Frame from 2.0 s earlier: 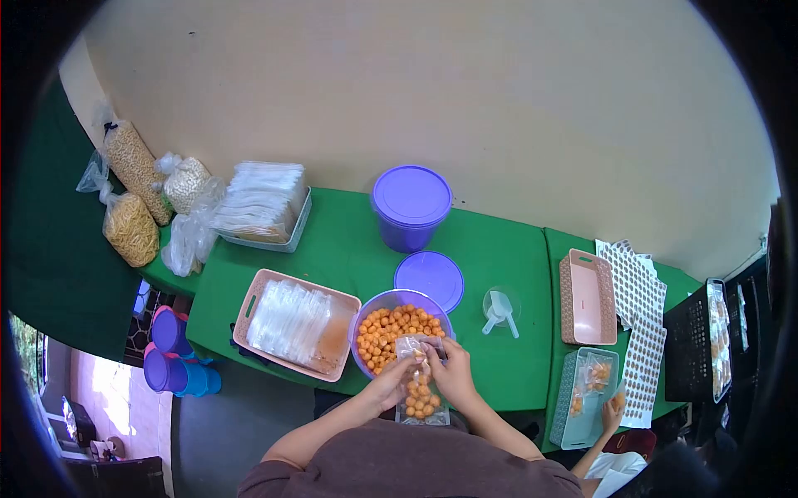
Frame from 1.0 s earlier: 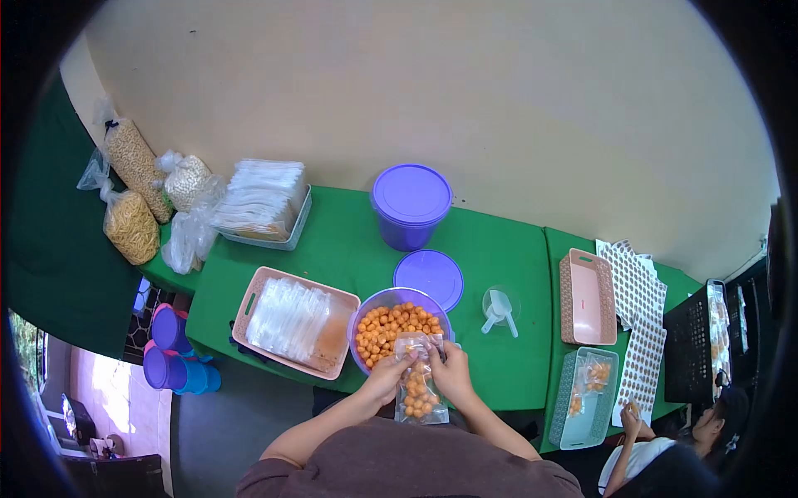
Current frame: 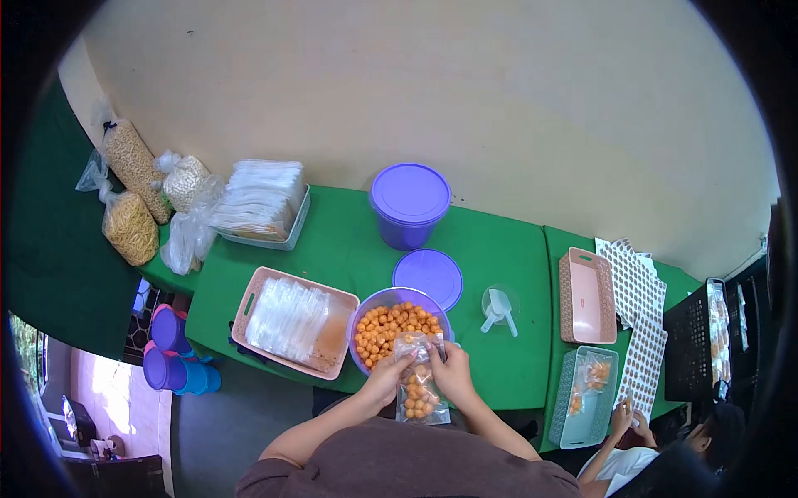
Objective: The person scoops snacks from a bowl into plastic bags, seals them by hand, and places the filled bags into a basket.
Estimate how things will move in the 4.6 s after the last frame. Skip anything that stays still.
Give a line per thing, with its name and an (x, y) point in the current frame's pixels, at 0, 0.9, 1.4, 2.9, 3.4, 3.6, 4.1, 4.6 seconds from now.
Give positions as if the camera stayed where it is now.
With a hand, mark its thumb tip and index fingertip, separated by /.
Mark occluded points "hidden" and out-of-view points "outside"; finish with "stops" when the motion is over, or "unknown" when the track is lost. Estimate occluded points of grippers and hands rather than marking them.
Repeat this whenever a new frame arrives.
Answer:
clear zip snack bag: (420, 383) (418, 385) (444, 379) (581, 414) stops
clear zip snack bag: hidden hidden hidden (396, 343) (375, 356) (351, 351) (338, 325) (333, 315)
left hand: (412, 353)/(420, 355) (409, 345)/(412, 342) (411, 353)/(423, 344) (383, 344)/(380, 331) (384, 369)/(386, 334) (378, 371)/(376, 339) (357, 334)/(339, 307) (318, 309)/(310, 286)
right hand: (429, 345)/(429, 348) (421, 350)/(417, 349) (472, 352)/(461, 348) (416, 339)/(421, 334) (380, 367)/(394, 338) (377, 364)/(386, 334) (352, 357)/(371, 305) (362, 357)/(374, 314)

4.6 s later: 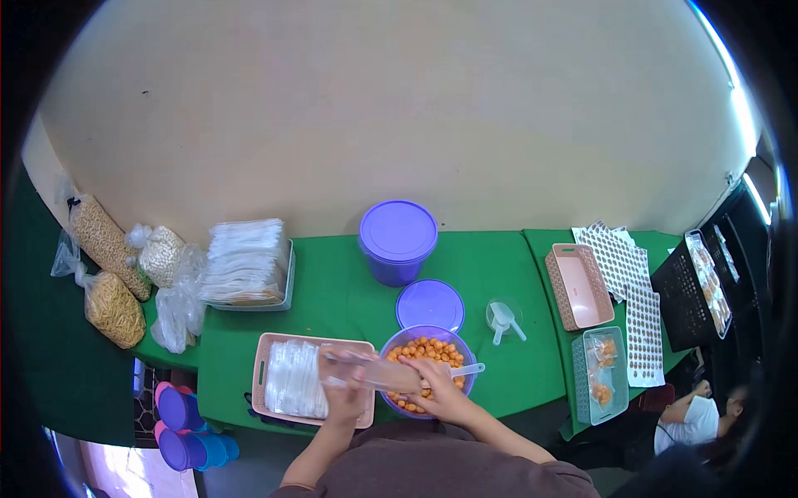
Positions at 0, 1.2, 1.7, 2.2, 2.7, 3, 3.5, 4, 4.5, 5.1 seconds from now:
clear plastic scoop: (454, 372) (421, 371) (455, 371) (466, 359) (466, 357) (483, 348) (490, 346) (480, 364) (450, 376) (468, 376)
clear zip snack bag: (372, 372) (367, 374) (400, 375) (415, 374) (420, 373) (425, 368) (386, 367) (427, 378) (401, 370) (426, 386)
left hand: (365, 374)/(345, 353) (377, 381)/(361, 356) (430, 391)/(429, 355) (440, 387)/(431, 351) (436, 387)/(428, 348) (433, 382)/(420, 341) (407, 372)/(375, 325) (441, 396)/(435, 353) (382, 350)/(382, 333) (419, 373)/(418, 367)
right hand: (404, 401)/(405, 360) (433, 364)/(437, 366) (467, 370)/(470, 363) (485, 350)/(477, 340) (497, 337)/(488, 331) (516, 331)/(507, 324) (528, 329)/(519, 324) (509, 348)/(504, 337) (457, 367)/(462, 356) (431, 371)/(426, 364)

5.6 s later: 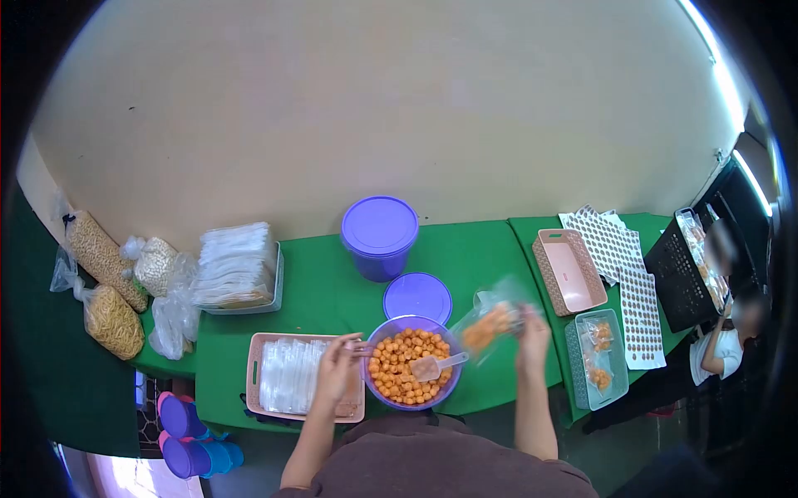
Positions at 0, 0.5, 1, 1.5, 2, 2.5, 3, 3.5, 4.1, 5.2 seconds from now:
clear zip snack bag: (490, 324) (610, 357) (610, 357) (610, 357) (610, 357) (610, 357) (610, 357) (610, 357) hidden hidden
clear zip snack bag: hidden (322, 363) (315, 343) (373, 351) (367, 356) (400, 372) (381, 370) (395, 381) (365, 371) (373, 359)
left hand: (350, 341)/(359, 335) (337, 379)/(321, 359) (305, 350)/(305, 345) (359, 350)/(348, 335) (349, 350)/(333, 324) (394, 375)/(381, 369) (423, 403)/(426, 371) (410, 392)/(407, 371) (346, 354)/(328, 313) (363, 356)/(342, 335)
right hand: (527, 310)/(516, 307) (559, 359)/(579, 361) (469, 337)/(485, 315) (407, 373)/(405, 372) (405, 378)/(411, 375) (419, 374)/(424, 372) (412, 395)/(415, 394) (417, 378)/(421, 378) (394, 377)/(379, 381) (405, 360)/(409, 350)

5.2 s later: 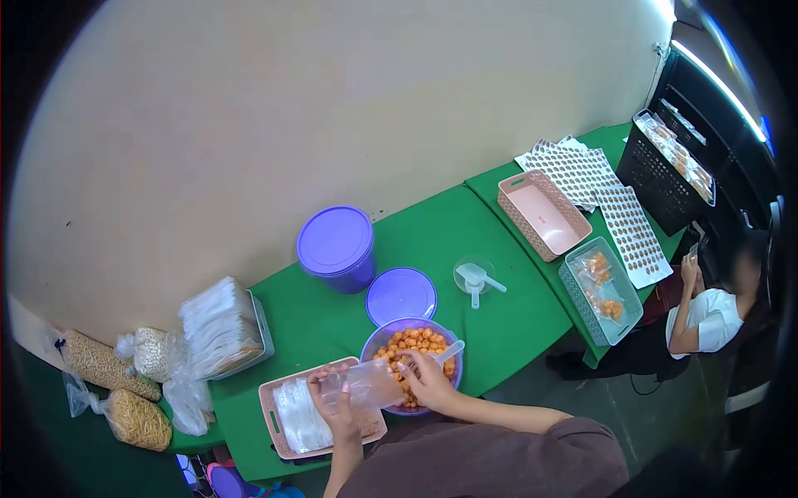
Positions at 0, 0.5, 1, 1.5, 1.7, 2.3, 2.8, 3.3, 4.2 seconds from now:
clear plastic scoop: (443, 356) (424, 352) (406, 381) (424, 356) (424, 361) (424, 364) (420, 369) (399, 354) (396, 347)
clear zip snack bag: (362, 386) (328, 395) (366, 386) (376, 370) (382, 379) (386, 382) (384, 389) (392, 370) (388, 374)
left hand: (350, 387)/(324, 372) (335, 393)/(298, 372) (389, 394)/(365, 359) (408, 386)/(386, 340) (414, 388)/(395, 337) (422, 386)/(404, 335) (434, 392)/(394, 337) (399, 363)/(335, 322) (374, 351)/(370, 348)
right hand: (400, 370)/(401, 357) (442, 354)/(441, 348) (415, 377)/(418, 374) (444, 344)/(446, 342) (438, 350)/(441, 346) (432, 353)/(437, 349) (420, 357)/(413, 337) (405, 349)/(402, 340) (402, 328)/(400, 322)

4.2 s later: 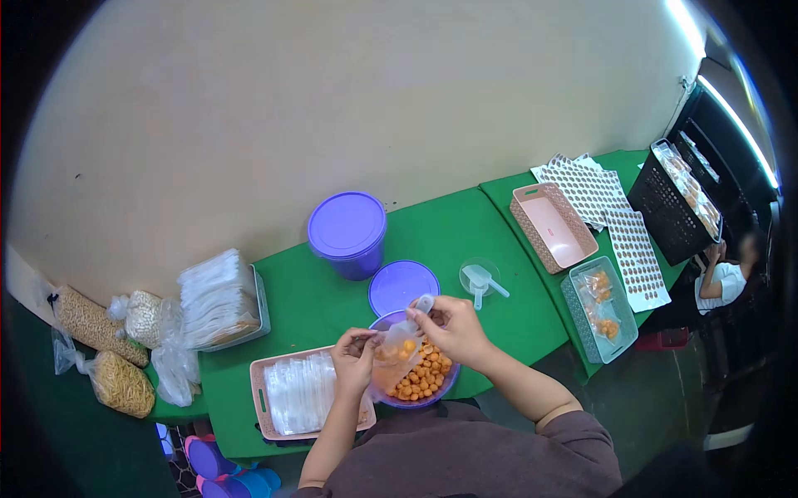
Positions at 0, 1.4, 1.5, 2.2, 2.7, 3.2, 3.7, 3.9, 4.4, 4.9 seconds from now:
clear plastic scoop: (407, 334) (422, 332) (419, 346) (405, 367) (427, 335) (433, 349) (426, 354) (423, 355) (416, 360) (416, 360)
clear zip snack bag: (389, 362) (320, 365) (317, 364) (329, 361) (384, 363) (361, 376) (403, 377) (403, 376) (446, 351) (536, 304)
left hand: (377, 338)/(374, 335) (335, 352)/(294, 340) (343, 355)/(293, 343) (352, 357)/(312, 337) (403, 377)/(382, 337) (357, 372)/(333, 328) (404, 369)/(396, 348) (391, 364)/(393, 358) (365, 350)/(368, 333) (328, 377)/(314, 370)
right hand: (412, 317)/(410, 311) (433, 316)/(428, 316) (421, 334)/(419, 335) (412, 342)/(410, 348) (456, 313)/(450, 304) (439, 341)/(441, 333) (410, 357)/(412, 353) (405, 363)/(402, 357) (473, 313)/(461, 314) (576, 282)/(568, 281)

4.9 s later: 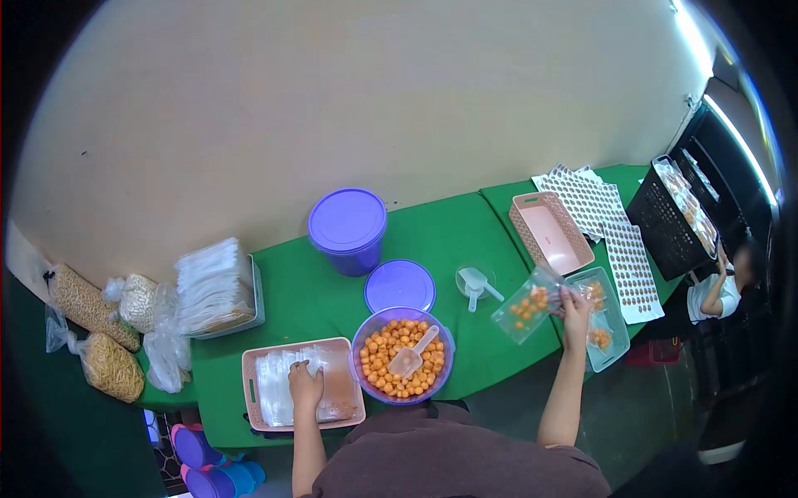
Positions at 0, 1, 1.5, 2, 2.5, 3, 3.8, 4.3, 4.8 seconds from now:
clear zip snack bag: (530, 306) (401, 370) (398, 368) (399, 372) (588, 298) (595, 332) (595, 332) (595, 332) hidden
clear zip snack bag: hidden hidden hidden hidden hidden (322, 376) (399, 333) (384, 362) (384, 381)
clear zip snack bag: hidden hidden hidden hidden hidden hidden (320, 359) (306, 379) (291, 393)
left hand: (320, 370)/(306, 362) (409, 361)/(401, 339) (405, 360)/(402, 342) (403, 354)/(407, 341) (324, 352)/(322, 347) (320, 371)/(308, 364) (318, 361)/(307, 369) (326, 378)/(305, 355) (389, 388)/(377, 381)
right hand: (570, 288)/(563, 287) (415, 338)/(407, 334) (412, 339)/(406, 336) (416, 339)/(410, 335) (605, 312)/(603, 313) (500, 319)/(527, 307) (418, 330)/(412, 331) (401, 362)/(399, 364) (402, 384)/(411, 382)

